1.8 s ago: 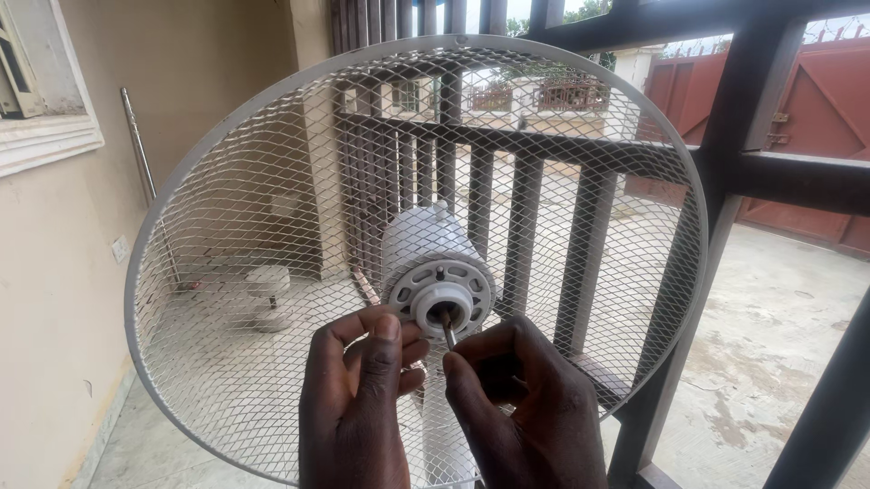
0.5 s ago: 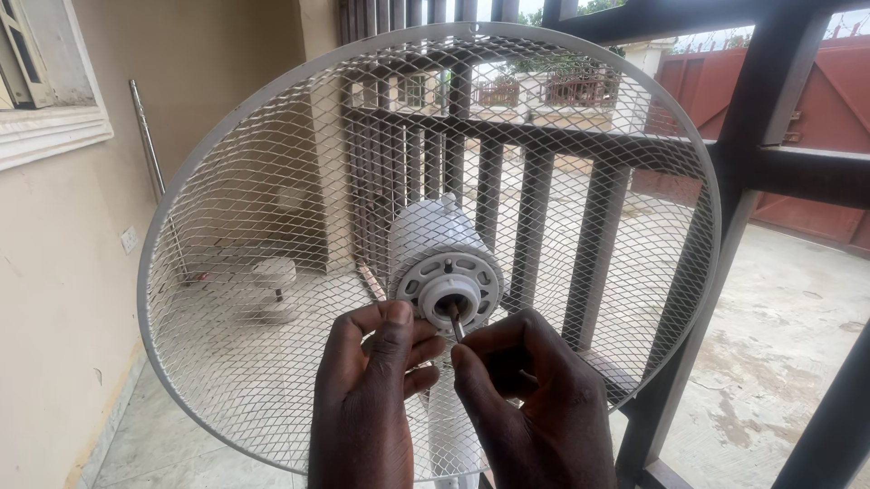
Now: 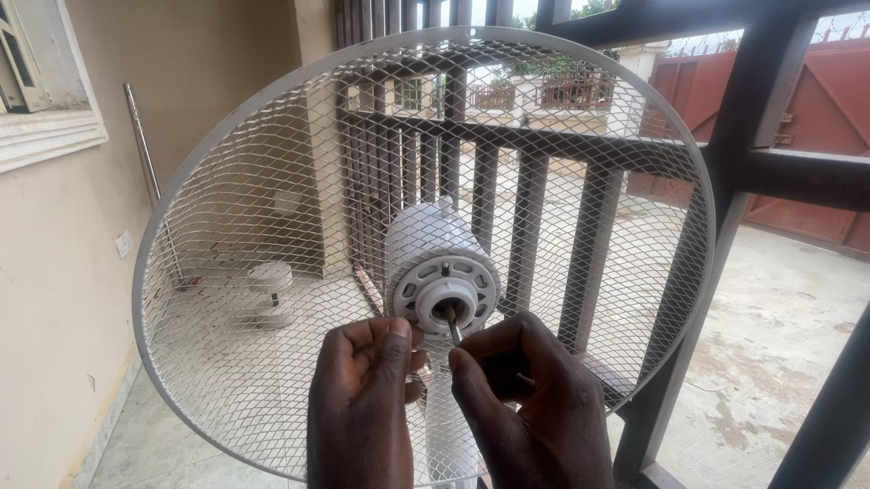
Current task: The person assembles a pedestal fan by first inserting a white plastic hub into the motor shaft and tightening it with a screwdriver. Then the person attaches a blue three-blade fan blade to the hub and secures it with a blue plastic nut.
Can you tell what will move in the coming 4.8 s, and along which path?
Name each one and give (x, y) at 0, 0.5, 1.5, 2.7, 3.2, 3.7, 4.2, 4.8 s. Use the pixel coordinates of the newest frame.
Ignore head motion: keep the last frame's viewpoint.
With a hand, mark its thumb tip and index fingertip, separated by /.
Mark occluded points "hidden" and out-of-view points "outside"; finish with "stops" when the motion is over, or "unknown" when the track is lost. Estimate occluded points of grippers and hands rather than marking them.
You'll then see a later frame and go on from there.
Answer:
left hand: (394, 324)/(393, 332) (396, 319)/(414, 303) (396, 311)/(443, 285) (405, 313)/(445, 305) (384, 313)/(432, 296) (421, 313)/(442, 309) (397, 309)/(436, 291) (414, 321)/(437, 306)

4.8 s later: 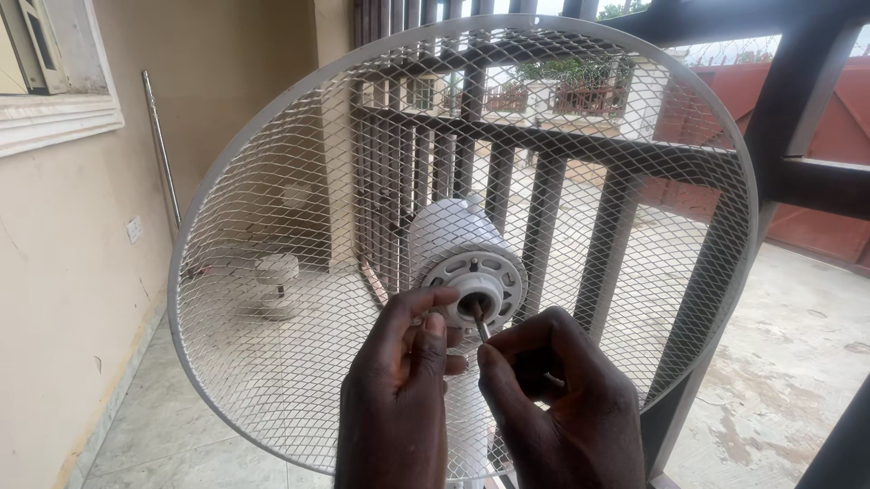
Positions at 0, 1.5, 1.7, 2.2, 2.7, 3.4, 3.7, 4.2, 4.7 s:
white pedestal fan with mesh guard: (462, 249) (457, 261) (456, 252) (459, 254) (457, 258) (446, 267) (453, 260) (439, 258) (450, 257)
white plastic hub nut: (474, 299) (471, 322) (469, 312) (472, 311) (471, 317) (464, 320) (466, 317) (462, 315) (471, 310)
left hand: (434, 317)/(456, 304) (419, 308)/(439, 344) (439, 309)/(464, 369) (419, 299)/(479, 338) (426, 298)/(482, 322) (482, 314)/(499, 371) (474, 307)/(504, 370) (483, 325)/(507, 360) (468, 323)/(505, 351)
right hand: (487, 358)/(500, 360) (485, 386)/(507, 373) (485, 371)/(504, 364) (485, 378)/(502, 362) (477, 385)/(491, 366) (541, 325)/(505, 270) (571, 323)/(537, 279) (499, 344)/(493, 275) (486, 342)/(511, 293)

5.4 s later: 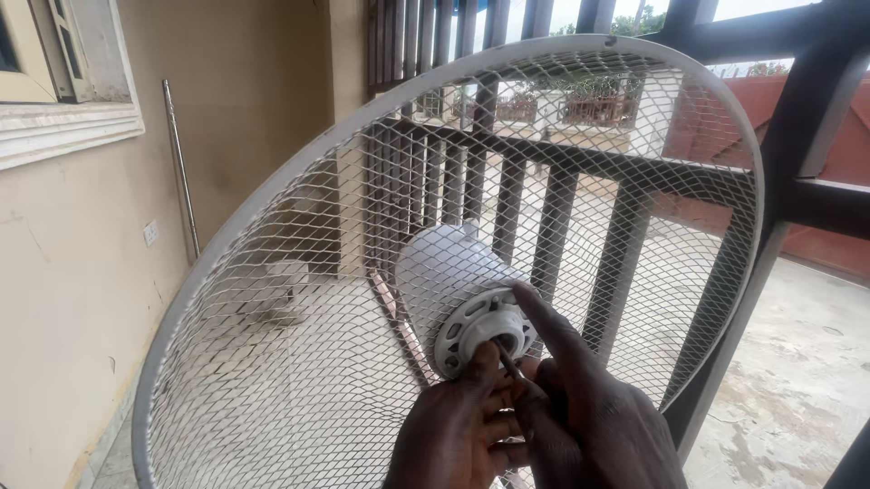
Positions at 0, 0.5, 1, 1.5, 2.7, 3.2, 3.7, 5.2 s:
white pedestal fan with mesh guard: (459, 281) (458, 281) (461, 284) (459, 281) (467, 287) (480, 272) (478, 281) (497, 310)
white plastic hub nut: (492, 338) (491, 334) (491, 341) (493, 337) (498, 338) (509, 327) (502, 335) (507, 348)
left hand: (483, 338)/(518, 352) (468, 321)/(514, 377) (460, 329)/(496, 383) (467, 329)/(507, 358) (480, 324)/(520, 388) (467, 323)/(523, 339) (474, 322)/(519, 321) (477, 359)/(504, 343)
right hand: (536, 386)/(542, 291) (525, 385)/(531, 289) (536, 390)/(539, 299) (535, 386)/(530, 280) (536, 401)/(526, 303) (542, 377)/(543, 290) (534, 392)/(537, 299) (524, 400)/(541, 309)

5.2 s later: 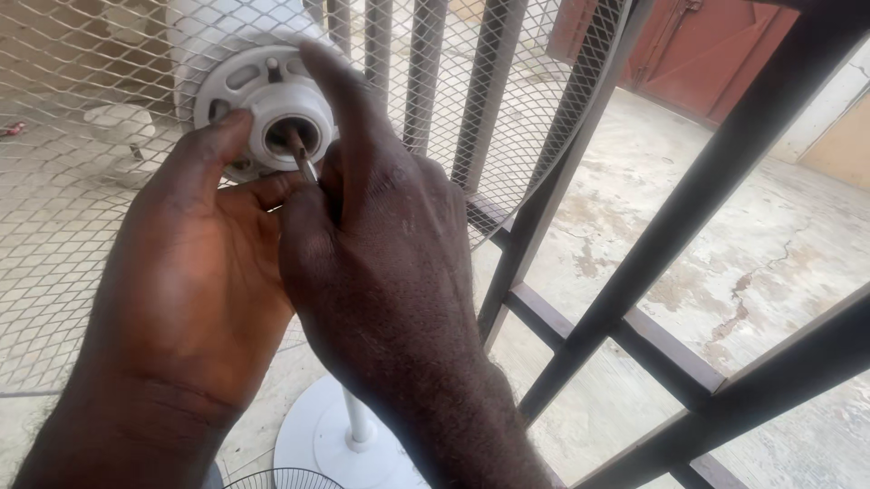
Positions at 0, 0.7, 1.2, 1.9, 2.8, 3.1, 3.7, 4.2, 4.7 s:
white pedestal fan with mesh guard: (252, 61) (263, 53) (237, 67) (256, 81) (264, 84) (264, 86) (267, 67) (256, 84) (270, 79)
white plastic hub nut: (288, 126) (291, 126) (272, 146) (285, 152) (283, 147) (281, 151) (284, 129) (284, 151) (289, 142)
left hand: (222, 130)/(298, 130) (232, 114)/(301, 132) (217, 118)/(286, 141) (240, 115)/(316, 134) (179, 119)/(184, 133) (226, 135)/(244, 201) (225, 135)/(222, 125) (217, 139)/(241, 118) (195, 142)/(230, 143)
right hand: (305, 185)/(322, 61) (303, 164)/(318, 28) (302, 187)/(304, 45) (301, 187)/(310, 42) (283, 181)/(340, 156) (279, 193)/(325, 147) (293, 181)/(281, 72) (274, 172)/(284, 89) (261, 168)/(278, 92)

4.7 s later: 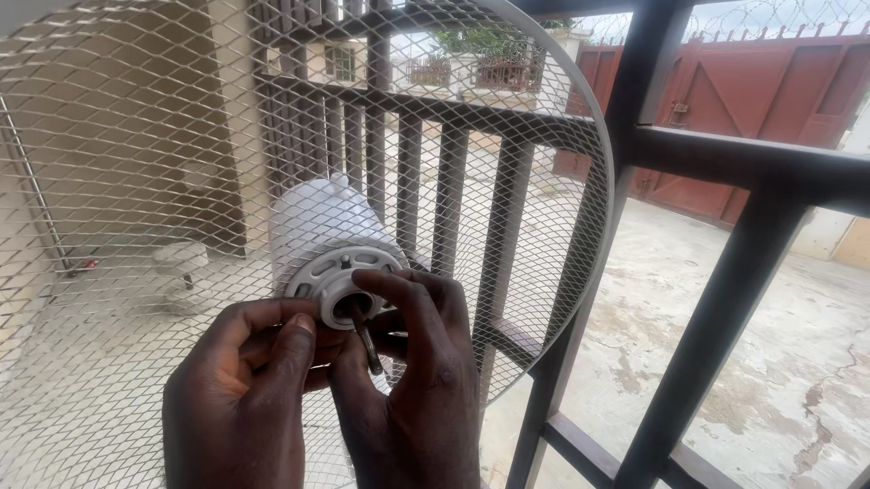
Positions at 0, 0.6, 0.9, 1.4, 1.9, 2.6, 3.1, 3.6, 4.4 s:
white pedestal fan with mesh guard: (334, 242) (336, 230) (329, 226) (324, 228) (335, 218) (364, 212) stops
white plastic hub nut: (352, 297) (357, 293) (351, 291) (337, 289) (346, 276) (376, 254) stops
left hand: (297, 315)/(316, 310) (312, 297)/(390, 296) (309, 297)/(385, 286) (309, 284)/(344, 289) (295, 309)/(342, 312) (204, 475)/(238, 482) outside outside outside
right hand: (343, 334)/(358, 280) (351, 329)/(365, 282) (344, 340)/(359, 289) (326, 357)/(355, 289) (329, 352)/(370, 274) outside/(268, 465) outside outside outside

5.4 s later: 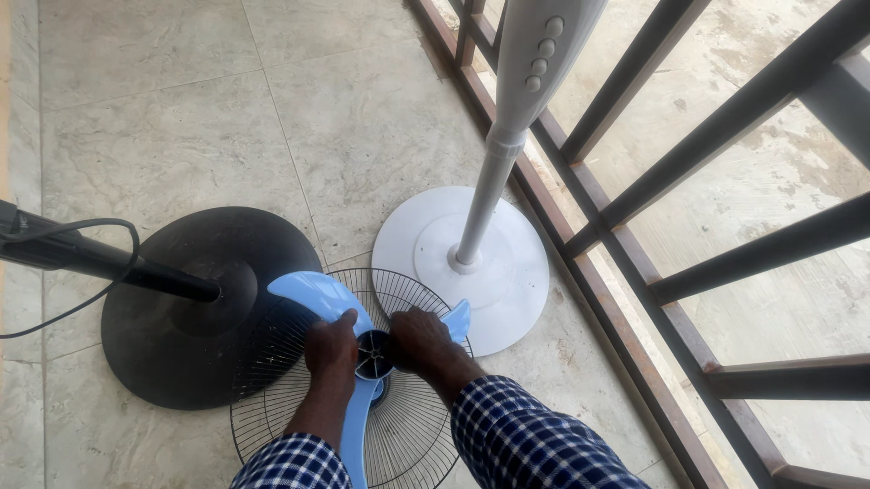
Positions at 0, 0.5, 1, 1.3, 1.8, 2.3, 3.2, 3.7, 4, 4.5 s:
left hand: (353, 312)/(337, 328) (374, 214)/(374, 229) (653, 133)/(558, 159) unknown
right hand: (382, 346)/(400, 345) (423, 277)/(443, 278) (588, 195)/(616, 177) outside unknown

